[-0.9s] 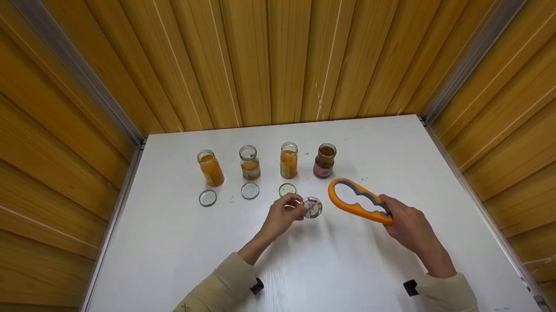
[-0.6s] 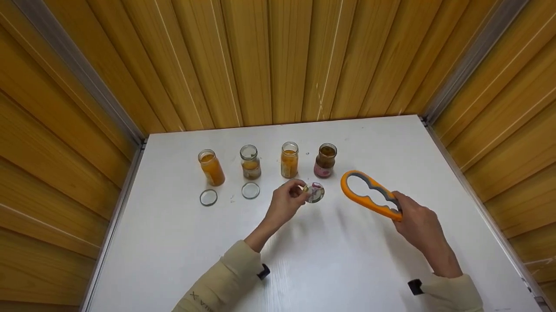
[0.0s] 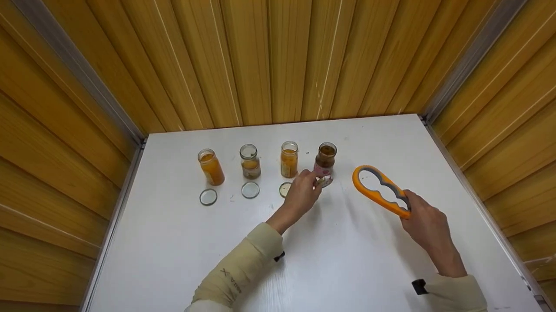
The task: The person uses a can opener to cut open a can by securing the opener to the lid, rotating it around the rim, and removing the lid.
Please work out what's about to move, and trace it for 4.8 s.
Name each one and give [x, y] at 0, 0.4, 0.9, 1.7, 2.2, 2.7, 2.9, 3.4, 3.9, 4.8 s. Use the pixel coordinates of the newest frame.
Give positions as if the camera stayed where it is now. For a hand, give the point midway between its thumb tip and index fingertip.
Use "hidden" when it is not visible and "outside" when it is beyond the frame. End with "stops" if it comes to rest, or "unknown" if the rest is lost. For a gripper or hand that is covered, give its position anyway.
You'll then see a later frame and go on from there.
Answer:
orange and gray jar opener: [382, 192] [385, 189] [382, 190] [384, 191] [385, 189] [387, 187] [388, 186] [389, 181] [388, 179] [386, 186]
left hand: [326, 185] [331, 184] [328, 189] [333, 198] [332, 198] [310, 199] [296, 201] [258, 202] [221, 207] [194, 221]

